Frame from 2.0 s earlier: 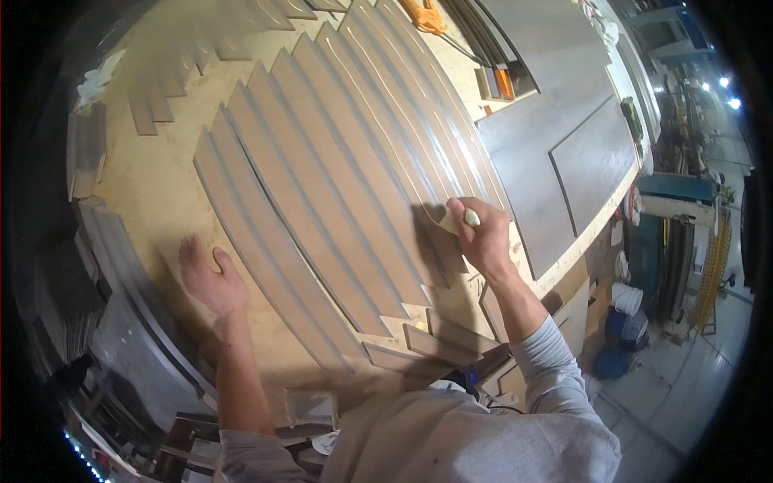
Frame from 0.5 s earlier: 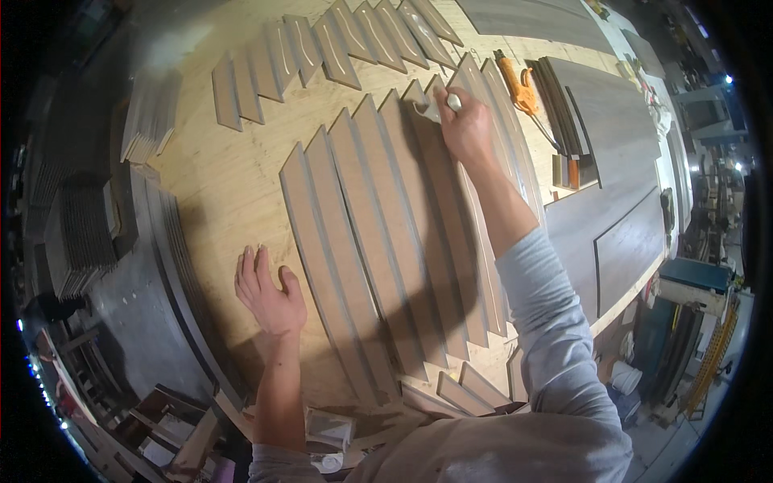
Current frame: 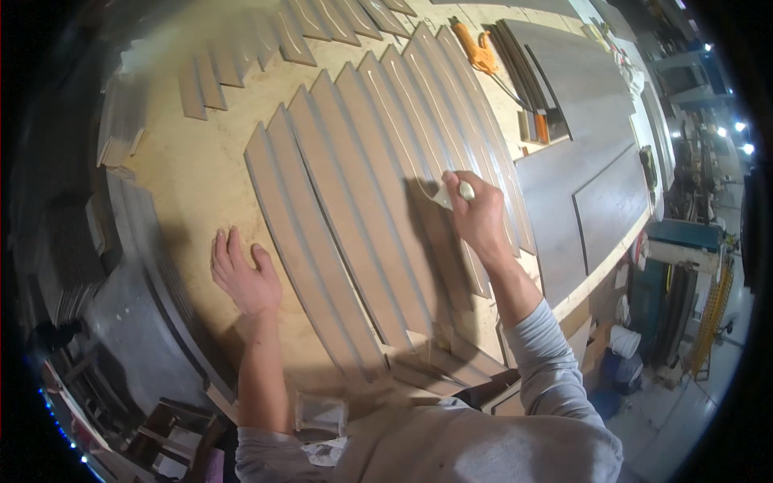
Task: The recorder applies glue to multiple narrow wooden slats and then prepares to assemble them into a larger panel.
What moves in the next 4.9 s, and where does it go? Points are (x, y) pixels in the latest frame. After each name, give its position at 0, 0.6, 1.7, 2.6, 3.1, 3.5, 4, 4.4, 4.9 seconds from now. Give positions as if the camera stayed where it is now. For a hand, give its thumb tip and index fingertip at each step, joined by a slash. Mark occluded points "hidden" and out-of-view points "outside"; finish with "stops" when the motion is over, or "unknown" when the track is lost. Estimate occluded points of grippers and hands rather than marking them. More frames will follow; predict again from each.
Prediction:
white glue squeeze bag: (455, 193) (478, 298) (375, 81) (460, 301) (447, 212) (349, 88) (360, 109) (414, 232) (439, 323)
right hand: (447, 175)/(451, 178) (475, 285)/(476, 282) (366, 68)/(377, 70) (452, 288)/(455, 286) (434, 192)/(437, 195) (337, 79)/(352, 81) (349, 95)/(361, 96) (402, 216)/(407, 214) (432, 313)/(435, 309)

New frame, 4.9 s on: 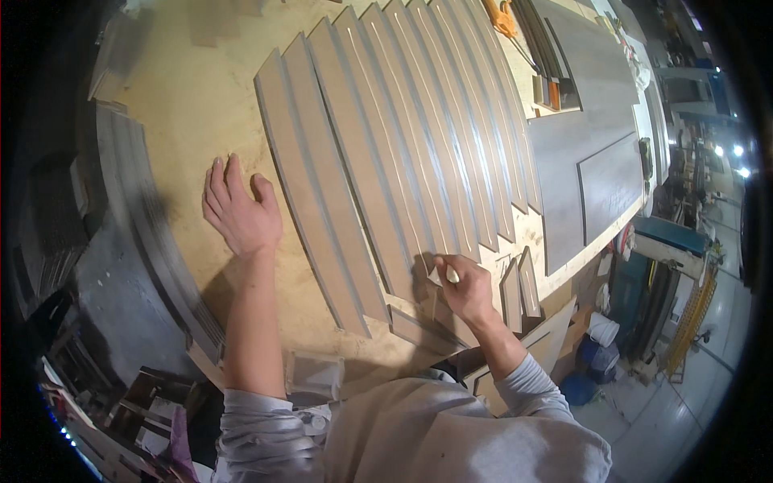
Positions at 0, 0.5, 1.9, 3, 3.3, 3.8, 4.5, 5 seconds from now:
white glue squeeze bag: (446, 274) (421, 112) (422, 251) (319, 42) (329, 59) (378, 225) (408, 250) (308, 55)
right hand: (439, 263)/(442, 260) (399, 94)/(403, 99) (413, 239)/(415, 234) (308, 33)/(322, 33) (319, 47)/(332, 44) (368, 211)/(371, 206) (388, 235)/(394, 228) (295, 50)/(310, 48)

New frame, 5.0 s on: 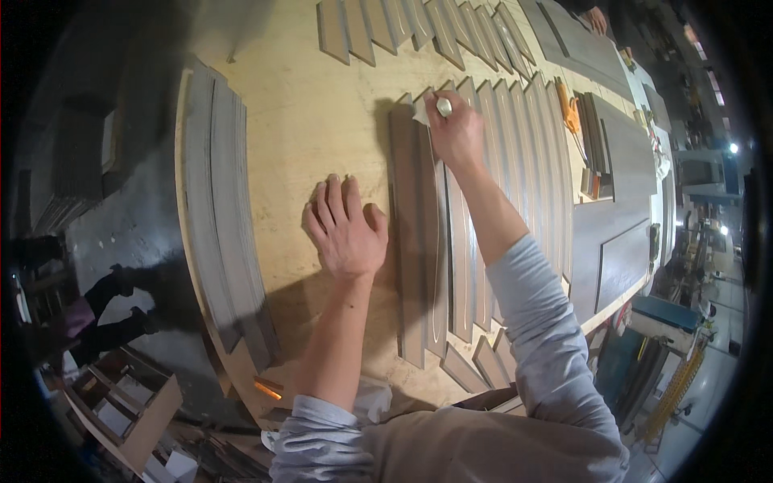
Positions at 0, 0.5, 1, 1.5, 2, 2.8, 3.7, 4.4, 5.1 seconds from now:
white glue squeeze bag: (435, 109) (432, 144) (434, 315) (434, 356) (493, 355) (442, 392) (548, 377) (563, 373) (568, 367)
short mitered wooden slat: (463, 369) (463, 369) (463, 369) (463, 369) (463, 369) (463, 369) (464, 369) (468, 366) (486, 361)
short mitered wooden slat: (490, 363) (490, 363) (490, 363) (490, 363) (490, 363) (490, 363) (490, 363) (476, 347) (495, 343)
short mitered wooden slat: (506, 354) (506, 354) (506, 354) (506, 354) (506, 354) (506, 354) (506, 354) (505, 347) (514, 337)
right hand: (428, 101)/(435, 102) (428, 134)/(431, 130) (430, 305)/(431, 299) (432, 351)/(432, 342) (513, 338)/(498, 327) (468, 398)/(450, 380) (551, 377)/(545, 364) (571, 367)/(562, 364) (578, 358)/(571, 354)

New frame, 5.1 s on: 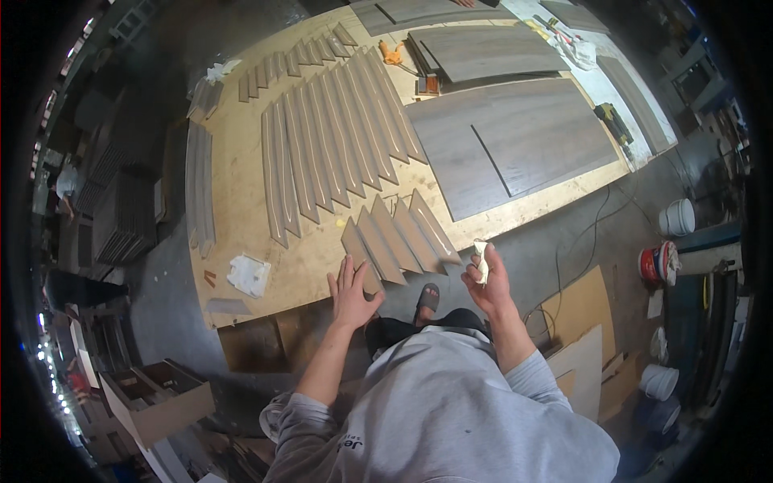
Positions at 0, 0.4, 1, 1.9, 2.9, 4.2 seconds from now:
white glue squeeze bag: (481, 262) (480, 259) (430, 263) (465, 239) (427, 206) (425, 212)
short mitered wooden slat: (360, 256) (373, 242) stops
short mitered wooden slat: (379, 246) (392, 238) stops
short mitered wooden slat: (395, 235) (408, 227) stops
left hand: (380, 295)/(365, 262) (388, 280)/(372, 244) (441, 278)/(437, 269) (338, 255)/(321, 239) unknown
right hand: (490, 246)/(476, 243) (490, 244)/(475, 242) (444, 265)/(432, 248) (459, 227)/(455, 221) (424, 203)/(430, 202) (421, 208)/(426, 207)

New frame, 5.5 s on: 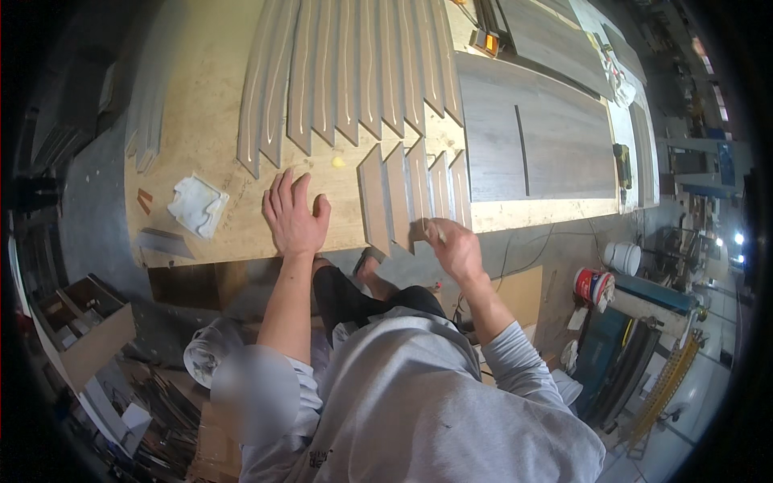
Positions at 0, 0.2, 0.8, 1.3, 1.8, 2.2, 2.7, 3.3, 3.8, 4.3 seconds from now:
white glue squeeze bag: (430, 233) (438, 191) (412, 184) (415, 241) (387, 167) (395, 195) (396, 245) (421, 235) (380, 181) (372, 171)
right hand: (433, 224)/(437, 218) (434, 184)/(435, 180) (410, 176)/(413, 176) (412, 235)/(416, 232) (384, 159)/(389, 162) (388, 187)/(393, 187) (393, 240)/(395, 237) (428, 221)/(414, 223) (392, 160)/(374, 168) (388, 153)/(370, 161)

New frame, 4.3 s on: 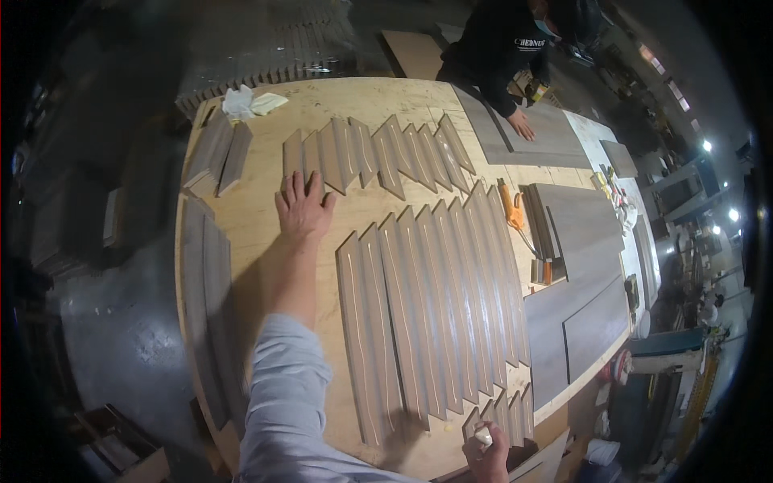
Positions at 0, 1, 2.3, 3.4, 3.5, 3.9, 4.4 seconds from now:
white glue squeeze bag: (483, 437) (492, 469) hidden (525, 474) stops
short mitered wooden slat: (312, 159) (306, 372) (462, 446) stops
short mitered wooden slat: (292, 161) (283, 374) (300, 402) (359, 458) (401, 470) (439, 454) (443, 453)
left hand: (327, 195)/(313, 172) (323, 391)/(283, 377) (455, 448)/(440, 451) (349, 464)/(348, 456) (384, 475)/(383, 468) (432, 463)/(419, 447) (429, 457)/(419, 443)
right hand: (493, 423)/(478, 427) (502, 456)/(485, 460) unknown

